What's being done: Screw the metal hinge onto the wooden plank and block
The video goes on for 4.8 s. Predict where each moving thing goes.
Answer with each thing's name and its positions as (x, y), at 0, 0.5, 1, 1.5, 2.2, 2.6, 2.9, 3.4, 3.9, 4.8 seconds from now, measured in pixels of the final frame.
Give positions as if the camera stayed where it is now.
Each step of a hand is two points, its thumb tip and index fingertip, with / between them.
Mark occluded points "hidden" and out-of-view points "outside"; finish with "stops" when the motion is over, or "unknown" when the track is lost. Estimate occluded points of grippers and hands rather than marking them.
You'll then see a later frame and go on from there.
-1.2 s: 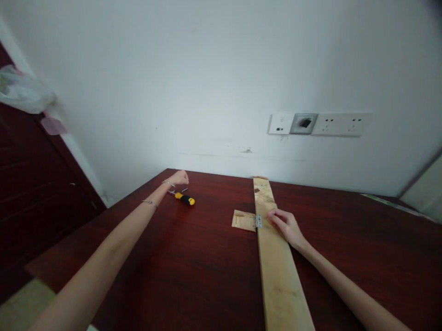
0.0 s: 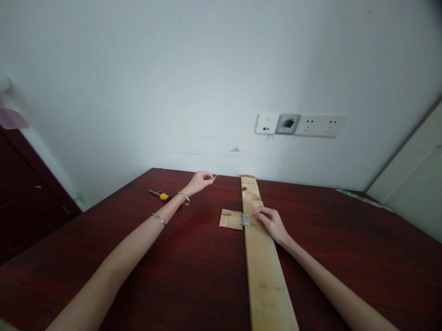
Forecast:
small metal screw: (215, 177) (243, 206) (245, 206) (249, 208) (246, 202) (243, 208) (242, 211) (241, 213) (240, 214) hidden
left hand: (214, 180)/(214, 182) (243, 208)/(242, 208) (247, 210)/(246, 210) (236, 236)/(237, 213) (238, 232)/(238, 215) stops
right hand: (255, 214)/(254, 219) (254, 209)/(252, 208) (247, 208)/(247, 207) (249, 207)/(250, 208) (246, 201)/(247, 202) (243, 206)/(243, 208) (243, 209)/(242, 210) (243, 211)/(241, 212) (242, 213)/(241, 214) (247, 204)/(243, 204)

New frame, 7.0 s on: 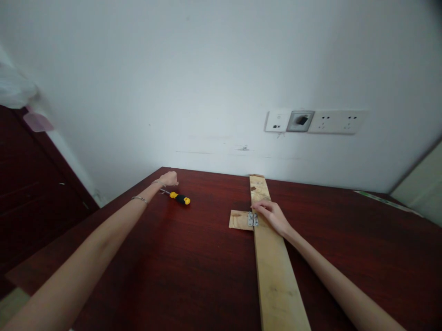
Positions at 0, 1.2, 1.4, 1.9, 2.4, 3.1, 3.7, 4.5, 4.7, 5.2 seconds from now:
small metal screw: hidden (252, 193) (253, 195) (253, 197) (253, 197) (257, 202) (255, 213) (251, 216) stops
left hand: (178, 185)/(177, 185) (251, 197)/(250, 197) (253, 198)/(252, 198) (254, 199)/(253, 200) (255, 200)/(254, 201) (243, 223)/(247, 208) (246, 234)/(246, 213) stops
right hand: (256, 206)/(252, 209) (261, 196)/(258, 195) (259, 196)/(257, 196) (256, 199)/(255, 198) (255, 199)/(256, 200) (257, 202)/(257, 203) (255, 212)/(255, 213) (251, 217)/(251, 217) stops

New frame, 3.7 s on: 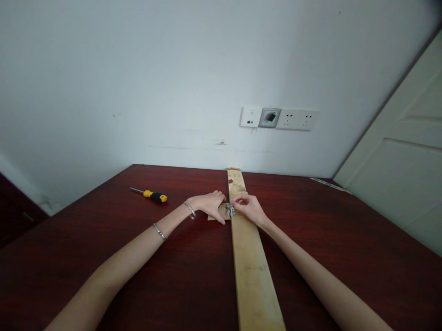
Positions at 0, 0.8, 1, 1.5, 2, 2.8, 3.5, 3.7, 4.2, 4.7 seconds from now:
left hand: (224, 225)/(224, 205) (224, 222)/(224, 205) (225, 221)/(224, 205) (225, 221)/(223, 205) (226, 220)/(223, 205) (224, 220)/(224, 205) (223, 221)/(225, 203) (220, 202)/(220, 190) (156, 195)/(164, 195) (156, 201)/(163, 197)
right hand: (231, 203)/(232, 204) (229, 208)/(228, 208) (228, 209)/(228, 210) (227, 210)/(227, 211) (229, 212)/(228, 212) (233, 208)/(231, 206) (239, 200)/(237, 200) stops

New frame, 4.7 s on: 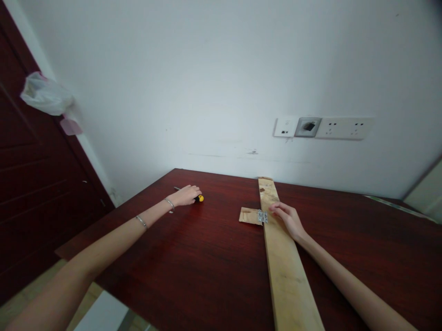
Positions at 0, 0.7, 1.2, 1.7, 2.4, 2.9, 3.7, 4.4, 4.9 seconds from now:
yellow and black screwdriver: (196, 197) (224, 163) (268, 166) (272, 166) (275, 171) (276, 170) (277, 169) (276, 171) (275, 172)
left hand: (194, 199)/(200, 197) (223, 169)/(227, 162) (265, 164)/(264, 156) (268, 169)/(267, 160) (250, 220)/(255, 202) (248, 226)/(254, 211) (249, 224)/(254, 210) stops
right hand: (272, 209)/(271, 212) (269, 201)/(264, 195) (267, 174)/(272, 144) (266, 176)/(268, 152) (274, 176)/(276, 154) (273, 176)/(275, 153) (276, 175)/(279, 152) (274, 177)/(276, 153) (273, 179)/(273, 155)

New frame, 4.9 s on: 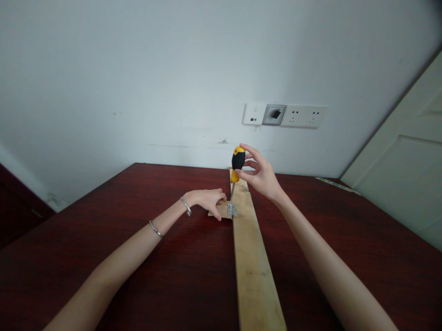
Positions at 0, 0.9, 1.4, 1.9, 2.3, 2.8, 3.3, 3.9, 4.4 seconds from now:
right hand: (239, 173)/(239, 146) (238, 174)/(238, 148) (237, 174)/(237, 148) (237, 177)/(235, 149) (235, 176)/(235, 149) (233, 172)/(235, 150) (235, 170)/(234, 147) (236, 171)/(232, 151) (235, 172)/(231, 151)

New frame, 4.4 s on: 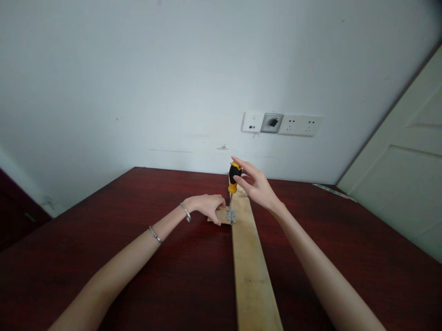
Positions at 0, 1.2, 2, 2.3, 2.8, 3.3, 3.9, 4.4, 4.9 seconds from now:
right hand: (235, 178)/(231, 158) (238, 175)/(230, 163) (238, 174)/(233, 166) stops

